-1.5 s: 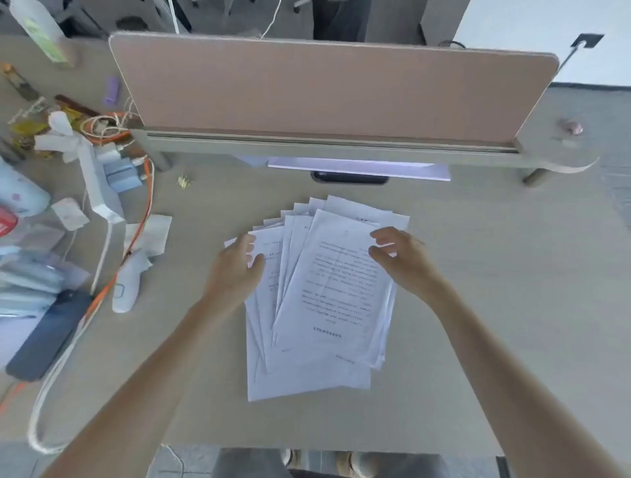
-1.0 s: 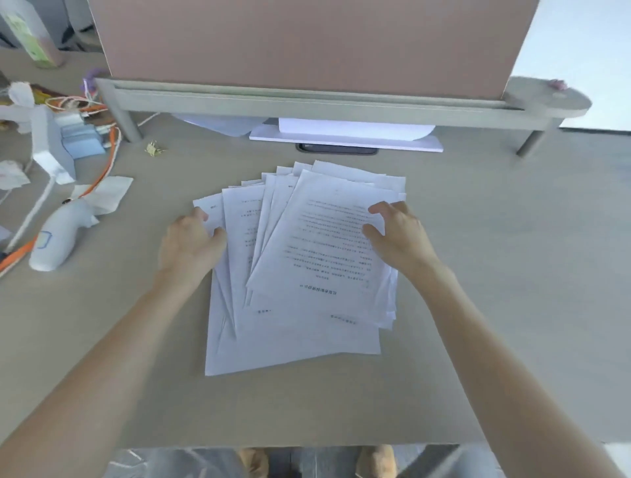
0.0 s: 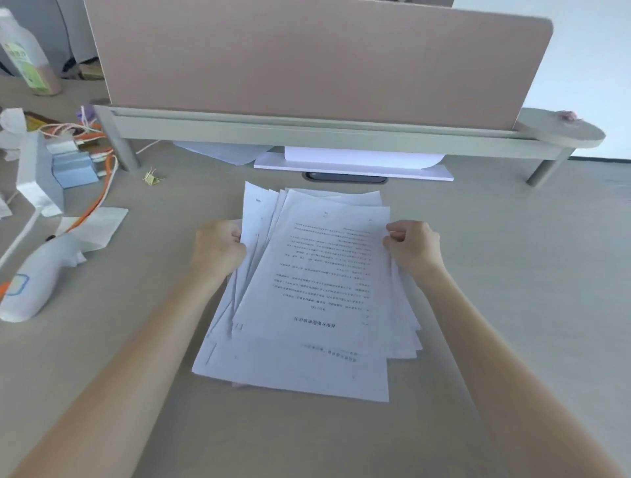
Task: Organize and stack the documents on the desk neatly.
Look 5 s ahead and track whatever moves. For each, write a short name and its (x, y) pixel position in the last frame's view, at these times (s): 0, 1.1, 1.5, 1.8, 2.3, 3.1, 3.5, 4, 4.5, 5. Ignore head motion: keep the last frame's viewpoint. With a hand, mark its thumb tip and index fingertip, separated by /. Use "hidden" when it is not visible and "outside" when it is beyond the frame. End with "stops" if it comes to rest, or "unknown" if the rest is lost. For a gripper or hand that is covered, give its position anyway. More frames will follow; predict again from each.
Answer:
stack of printed white documents: (311, 291) (304, 284) (303, 283) (306, 278) (300, 271) (298, 134) (277, 196) (273, 185) (285, 214) (293, 213)
left hand: (225, 248)/(230, 242) (232, 247)/(235, 250) (229, 238)/(241, 232) (231, 247)/(238, 246) (253, 230)/(230, 241) (239, 166)/(236, 151) (235, 194)/(229, 181) (240, 178)/(234, 169) (240, 144)/(235, 136) (260, 191)/(260, 181)
right hand: (396, 243)/(384, 234) (386, 253)/(389, 265) (383, 248)/(392, 250) (362, 245)/(367, 250) (347, 252)/(346, 226) (385, 156)/(390, 127) (376, 137)/(377, 121) (368, 123)/(365, 112) (375, 100)/outside (380, 123)/(390, 68)

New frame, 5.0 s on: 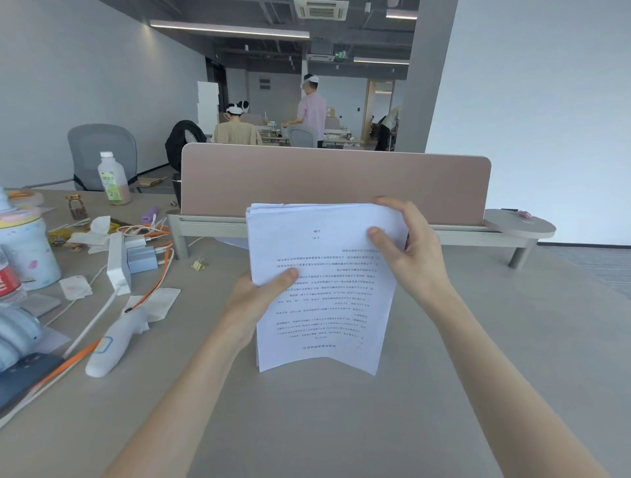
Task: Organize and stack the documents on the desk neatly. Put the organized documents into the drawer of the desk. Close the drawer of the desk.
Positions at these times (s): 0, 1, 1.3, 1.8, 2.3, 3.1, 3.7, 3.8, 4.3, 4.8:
stack of printed white documents: (323, 283) (336, 275) (328, 268) (351, 296) (511, 392) outside outside outside outside outside
left hand: (298, 271)/(296, 265) (309, 290)/(310, 293) (306, 280)/(307, 286) (323, 286)/(329, 294) (464, 362)/(465, 364) outside outside outside outside outside
right hand: (374, 229)/(377, 201) (381, 282)/(385, 298) (370, 282)/(376, 295) (388, 298)/(393, 308) (574, 405)/(576, 417) outside outside outside outside unknown

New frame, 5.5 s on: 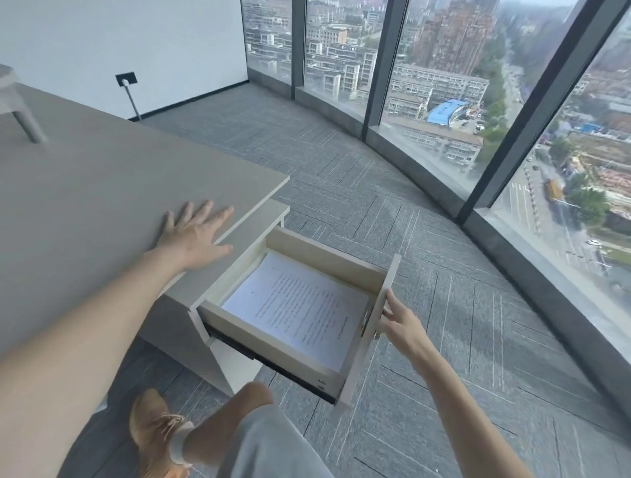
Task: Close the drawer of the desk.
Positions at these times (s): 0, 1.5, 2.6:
light grey desk drawer: (301, 313) (242, 275) (230, 261)
left hand: (231, 246)/(229, 205) (229, 239)/(231, 199) (216, 216)/(196, 186)
right hand: (374, 325)/(383, 286) (240, 284)/(269, 238) (230, 248)/(240, 229)

